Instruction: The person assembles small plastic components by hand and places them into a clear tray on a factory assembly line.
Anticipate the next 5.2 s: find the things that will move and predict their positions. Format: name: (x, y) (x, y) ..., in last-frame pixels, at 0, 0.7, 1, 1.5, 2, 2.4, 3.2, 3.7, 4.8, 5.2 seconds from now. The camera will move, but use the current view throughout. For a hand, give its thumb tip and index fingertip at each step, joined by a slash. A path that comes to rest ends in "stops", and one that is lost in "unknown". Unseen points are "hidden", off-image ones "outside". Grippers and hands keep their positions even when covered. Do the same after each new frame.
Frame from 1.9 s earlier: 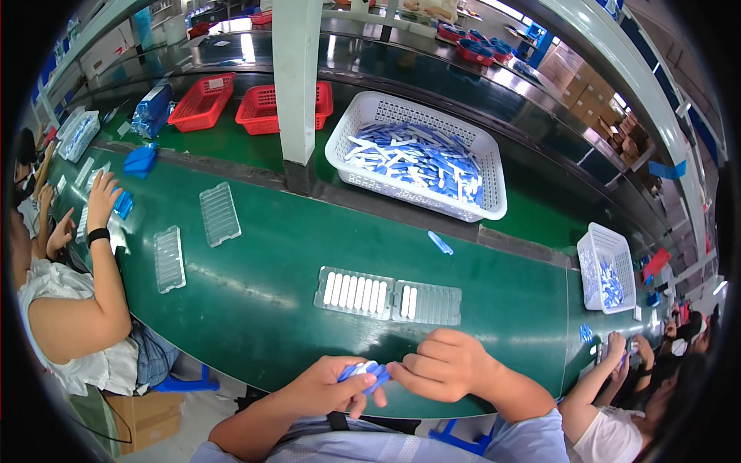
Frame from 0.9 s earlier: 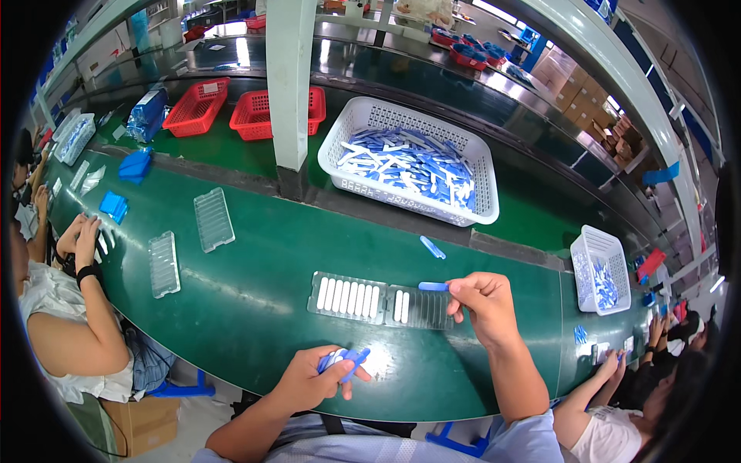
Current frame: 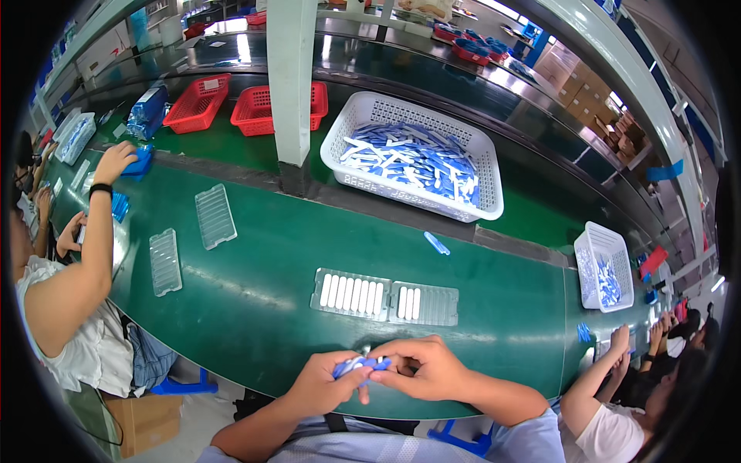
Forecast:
bunch of blue and white strips: (360, 366) (358, 362) (356, 360) (358, 368) (350, 361) (345, 358) (360, 361) (339, 355) (382, 382) (377, 372)
blue and white plastic strip: hidden hidden hidden hidden (456, 295) (441, 297) (433, 303) stops
blue and white plastic strip: hidden hidden hidden hidden hidden hidden hidden hidden (414, 360) (430, 333)
left hand: (371, 368)/(378, 371) (369, 364)/(374, 369) (367, 364)/(374, 367) (372, 371)/(381, 374) (366, 363)/(375, 362) (361, 358)/(370, 360) (375, 365)/(386, 356) (352, 364)/(363, 342) (397, 391)/(409, 372) (393, 376)/(406, 370)
right hand: (385, 373)/(380, 357) (455, 294)/(451, 297) (435, 301)/(431, 278) (392, 364)/(389, 358) (477, 295)/(472, 305) (462, 291)/(457, 297) (405, 350)/(402, 334) (443, 326)/(442, 315) (427, 357)/(426, 352) (448, 335)/(444, 329)

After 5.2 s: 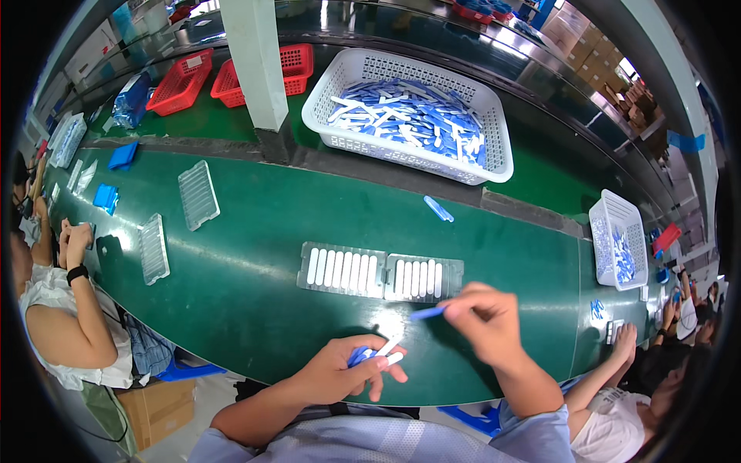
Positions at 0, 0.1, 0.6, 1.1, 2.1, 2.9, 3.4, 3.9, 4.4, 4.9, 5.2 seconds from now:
bunch of blue and white strips: (370, 355) (362, 351) (368, 356) (382, 372) (347, 359) (317, 357) (271, 339) (226, 330) (219, 328) (259, 295) (284, 275)
clear slotted tray: (342, 270) (342, 270) (342, 270) (342, 270) (342, 270) (342, 270) (342, 270) (290, 268) (109, 285) (59, 324) (59, 324)
clear slotted tray: (424, 279) (424, 279) (424, 279) (424, 279) (424, 279) (424, 280) (426, 275) (392, 268) (242, 261) (224, 262) (224, 262)
clear slotted tray: (154, 249) (154, 249) (154, 249) (154, 249) (154, 249) (154, 249) (154, 249) (154, 249) (154, 249) (139, 225) (177, 203)
clear slotted tray: (198, 194) (198, 194) (198, 194) (198, 194) (198, 194) (198, 194) (198, 194) (198, 194) (198, 194) (200, 189) (274, 192)
blue and white plastic strip: (416, 278) (416, 278) (416, 278) (416, 278) (416, 278) (416, 278) (416, 276) (382, 268) (230, 262) (211, 262) (211, 262)
blue and white plastic strip: (423, 279) (423, 279) (423, 279) (423, 279) (423, 279) (423, 279) (423, 275) (390, 269) (237, 261) (217, 262) (217, 262)
blue and white plastic strip: (431, 277) (431, 277) (431, 277) (431, 277) (431, 277) (431, 277) (431, 273) (398, 268) (244, 261) (223, 261) (223, 261)
blue and white plastic strip: (438, 280) (438, 280) (438, 280) (438, 280) (438, 280) (438, 280) (438, 273) (405, 269) (249, 260) (230, 261) (230, 261)
blue and white plastic strip: (427, 313) (455, 282) (447, 276) (446, 280) (446, 280) (446, 280) (445, 272) (413, 270) (256, 260) (236, 261) (236, 261)
blue and white plastic strip: hidden hidden hidden hidden (462, 277) (451, 280) (452, 271) (420, 269) (263, 260) (243, 260) (243, 260)
left hand: (387, 360)/(403, 352) (378, 356)/(394, 350) (381, 367)/(395, 357) (395, 384)/(409, 380) (357, 377)/(377, 362) (353, 374)/(350, 372) (309, 348)/(311, 340) (248, 318)/(246, 312) (237, 316)/(234, 307) (160, 223)/(148, 227) (196, 204)/(181, 207)
right hand: (448, 314)/(444, 308) (472, 286)/(468, 280) (453, 275)/(450, 260) (381, 357)/(384, 345) (470, 264)/(473, 267) (444, 323)/(441, 284) (453, 306)/(458, 277) (423, 297)/(427, 272) (276, 283)/(264, 233) (206, 227)/(215, 208) (292, 222)/(300, 215)

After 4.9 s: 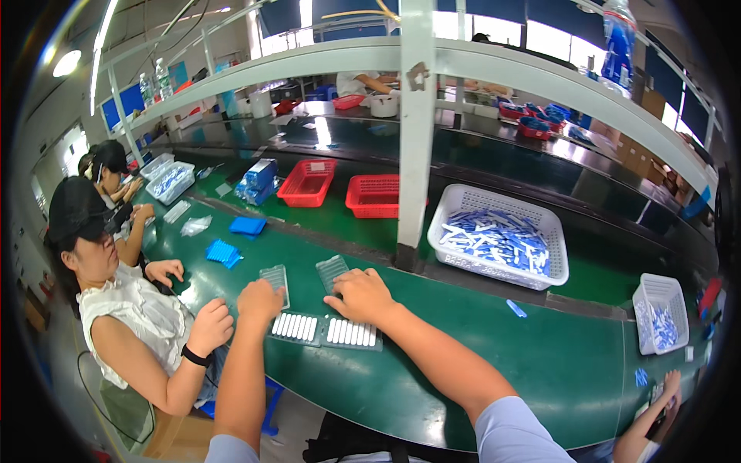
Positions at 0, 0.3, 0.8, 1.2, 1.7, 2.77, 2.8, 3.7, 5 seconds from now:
bunch of blue and white strips: (377, 361) (400, 349) (433, 330) (444, 341) (437, 356) (440, 340) (441, 341) (441, 335) (435, 338)
clear slotted tray: (274, 285) (314, 280) (416, 294) (460, 341) (461, 354) stops
clear slotted tray: (335, 274) (400, 288) (489, 337) (507, 337) (518, 357) (525, 354) stops
left hand: (285, 290)/(270, 290) (323, 285)/(306, 284) (435, 333)/(429, 322) (457, 362)/(448, 327) (454, 366)/(465, 362) (443, 345)/(448, 354) (444, 345)/(448, 354) (445, 340)/(453, 342) (443, 336)/(448, 339)
right hand: (334, 304)/(343, 292) (409, 312)/(416, 308) (502, 360)/(499, 343) (521, 357)/(516, 327) (531, 357)/(525, 332) (479, 341)/(466, 320) (480, 342)/(465, 322) (472, 325)/(467, 321) (458, 340)/(452, 334)

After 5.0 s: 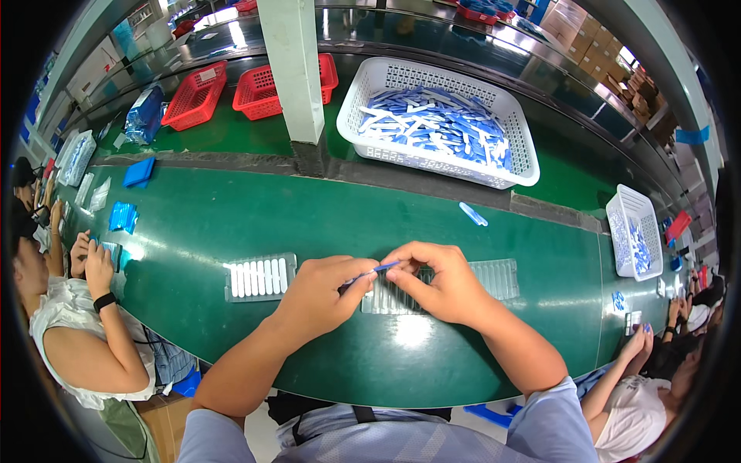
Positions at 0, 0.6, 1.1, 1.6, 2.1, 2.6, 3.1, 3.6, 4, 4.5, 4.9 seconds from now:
bunch of blue and white strips: (365, 274) (358, 281) (365, 289) (359, 289) (350, 280) (356, 287) (353, 286) (329, 299) (355, 340) (369, 357) (369, 359)
blue and white plastic strip: (386, 267) (389, 279) (403, 286) (387, 291) stops
left hand: (375, 271)/(383, 272) (378, 279)/(380, 281) (377, 291)/(368, 289) (376, 283)/(358, 293) (378, 282)/(365, 284) (384, 291)/(375, 285) (383, 290)/(376, 283) (349, 293)/(367, 270) (379, 353)/(392, 326) (392, 369)/(402, 334) (382, 367)/(398, 362)
right hand: (397, 273)/(388, 263) (395, 272)/(395, 273) (407, 283)/(404, 273) (393, 290)/(385, 269) (399, 285)/(402, 250) (402, 281)/(400, 255) (412, 323)/(399, 287) (409, 309)/(396, 279) (387, 340)/(378, 318) (388, 365)/(383, 353) (401, 350)/(386, 336)

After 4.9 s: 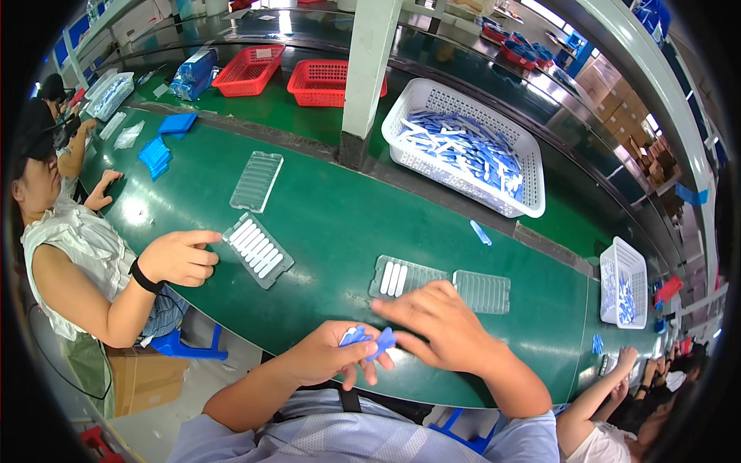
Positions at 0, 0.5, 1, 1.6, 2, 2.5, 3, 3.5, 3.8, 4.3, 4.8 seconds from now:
bunch of blue and white strips: (366, 339) (368, 332) (361, 327) (361, 324) (360, 327) (360, 331) (368, 325) (366, 331) (364, 333) (371, 330) (369, 328)
blue and white plastic strip: hidden hidden (424, 284) (417, 276) (409, 283) stops
blue and white plastic strip: hidden hidden hidden hidden hidden (429, 286) (439, 271) (423, 280) (421, 285) stops
blue and white plastic strip: hidden hidden hidden hidden hidden hidden (397, 321) (398, 328) (398, 328) (406, 324) (434, 286)
left hand: (377, 347)/(391, 348) (379, 332)/(391, 330) (371, 331)/(380, 334) (370, 330)/(378, 331) (373, 331)/(381, 331) (383, 332)/(395, 330) (382, 324)/(395, 326) (382, 332)/(395, 334) (382, 332)/(396, 334) (389, 328)/(402, 330) (394, 317)/(402, 295)
right hand: (400, 332)/(391, 316) (400, 331)/(396, 323) (440, 276)/(434, 280) (419, 282)/(421, 268) (411, 281)/(417, 261) (444, 281)/(441, 283) (457, 272)/(453, 275) (431, 294)/(434, 292) (417, 318)/(425, 300) (421, 321)/(415, 322) (449, 284)/(444, 284)

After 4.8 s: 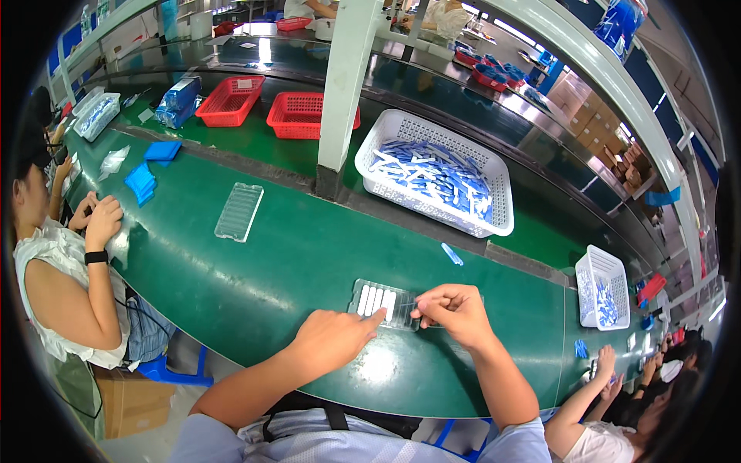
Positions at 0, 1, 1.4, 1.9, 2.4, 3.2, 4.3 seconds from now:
blue and white plastic strip: hidden (368, 348) (381, 328) (415, 309) (406, 309) stops
blue and white plastic strip: hidden hidden hidden hidden hidden (425, 306) (408, 311)
left hand: (373, 337)/(379, 316) (362, 357)/(382, 330) (369, 351)/(386, 332) (354, 344)/(370, 329) (352, 352)/(372, 333) (359, 358)/(379, 350) (345, 362)/(368, 346)
right hand: (423, 303)/(418, 303) (386, 343)/(380, 324) (400, 335)/(392, 324) (429, 308)/(422, 298) (405, 330)/(413, 323) (444, 303)/(440, 307) (422, 313)/(425, 289)

